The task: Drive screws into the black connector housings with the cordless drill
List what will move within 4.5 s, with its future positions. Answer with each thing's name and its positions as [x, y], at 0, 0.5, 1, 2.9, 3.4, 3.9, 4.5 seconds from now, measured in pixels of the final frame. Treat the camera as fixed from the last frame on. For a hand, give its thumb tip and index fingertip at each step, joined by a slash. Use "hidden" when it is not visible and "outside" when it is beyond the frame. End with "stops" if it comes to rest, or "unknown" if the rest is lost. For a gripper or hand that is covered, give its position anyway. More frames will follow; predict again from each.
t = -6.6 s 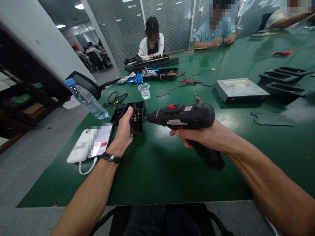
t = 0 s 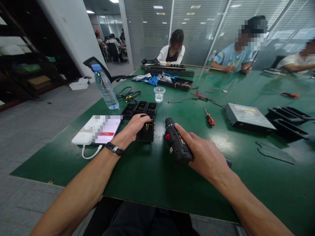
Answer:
black cordless drill: [178, 144] [169, 154] stops
black connector housing: hidden hidden [151, 135] [154, 136] [150, 134] [155, 123] [156, 120]
right hand: [186, 152]/[174, 125] [182, 161]/[166, 135] [172, 127]/[168, 122] [162, 133]/[167, 130] [155, 127]/[156, 125] [160, 122]/[159, 124] [157, 120]/[158, 124]

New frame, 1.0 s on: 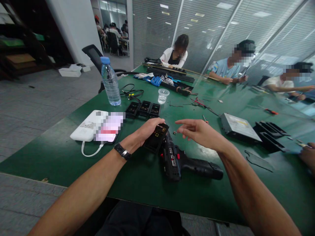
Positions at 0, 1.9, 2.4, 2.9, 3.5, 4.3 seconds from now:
black connector housing: [157, 137] [159, 138] [156, 136] [160, 126] [162, 123] [161, 119]
left hand: [166, 121]/[166, 126] [172, 125]/[169, 126] [164, 118]/[160, 119] [160, 130]/[164, 116] [160, 126]/[164, 117] [159, 122]/[163, 116]
right hand: [178, 132]/[173, 125] [168, 136]/[173, 133] [162, 129]/[162, 128] [165, 125]/[165, 127] [163, 122]/[164, 126] [162, 124]/[158, 118]

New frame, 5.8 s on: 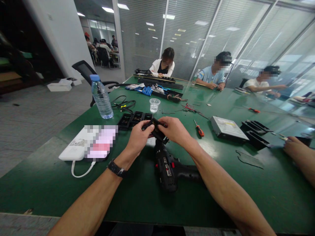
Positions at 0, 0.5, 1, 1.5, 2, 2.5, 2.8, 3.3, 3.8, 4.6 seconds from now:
black connector housing: [157, 129] [161, 127] [176, 132] [176, 129] [177, 131] [170, 127] [165, 123] [164, 117] stops
left hand: [154, 126]/[153, 123] [153, 125]/[153, 126] [153, 131]/[153, 128] [154, 134]/[154, 129] [154, 135]/[156, 130] [163, 131]/[166, 122] [162, 130]/[164, 125] [165, 132]/[161, 122] [165, 128]/[160, 120] [165, 130]/[161, 119]
right hand: [159, 126]/[157, 127] [161, 135]/[161, 118] [186, 131]/[173, 126] [186, 131]/[173, 126] [187, 131]/[174, 126] [181, 128]/[162, 119] [175, 131]/[163, 118] [164, 129]/[159, 121] [159, 127]/[157, 121] [157, 134]/[158, 122]

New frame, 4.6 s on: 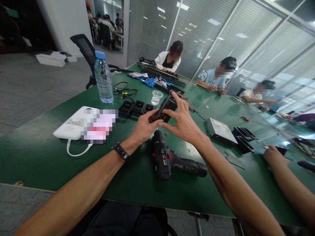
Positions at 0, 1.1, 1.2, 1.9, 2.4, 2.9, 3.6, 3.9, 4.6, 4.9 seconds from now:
black connector housing: [167, 109] [170, 110] [170, 110] [168, 107] [169, 103] [182, 115] [190, 121] [186, 121] [164, 124] [150, 115]
small brass terminal: hidden hidden hidden hidden hidden [157, 120] [168, 132] stops
left hand: [167, 122]/[164, 111] [162, 115]/[159, 115] [162, 116]/[159, 115] [163, 113]/[160, 114] [157, 119]/[155, 113] [161, 121]/[159, 112] [165, 129]/[170, 130] [166, 118]/[170, 120] [165, 129]/[165, 123] [153, 117]/[153, 113]
right hand: [158, 125]/[160, 114] [163, 119]/[165, 111] [162, 120]/[164, 112] [161, 116]/[161, 110] [163, 115]/[163, 107] [173, 124]/[176, 116] [181, 127]/[185, 120] [177, 131]/[181, 122] [159, 139]/[165, 118] [169, 153]/[168, 135]

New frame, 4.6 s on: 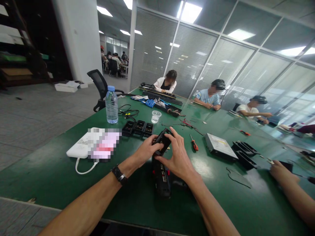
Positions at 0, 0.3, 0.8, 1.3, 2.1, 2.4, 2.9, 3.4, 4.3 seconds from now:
black cordless drill: [162, 177] [162, 177] [162, 174] [168, 174] [188, 146] [186, 146] [189, 153] [186, 157] [188, 156]
black connector housing: [162, 141] [150, 133] [147, 128] [142, 132] [143, 129] [142, 131] stops
left hand: [163, 146]/[163, 140] [153, 135]/[152, 131] [147, 127]/[140, 129] [140, 126]/[138, 127] [149, 128]/[142, 124] [149, 134]/[143, 126] [150, 138]/[144, 127] [150, 136]/[144, 127] [137, 120]/[144, 124]
right hand: [158, 155]/[163, 135] [168, 170]/[167, 151] [182, 193]/[167, 165] [180, 185]/[171, 163] [172, 151]/[178, 155] [172, 149]/[176, 150] [175, 158]/[176, 156] [174, 161]/[178, 166] [176, 163]/[174, 157]

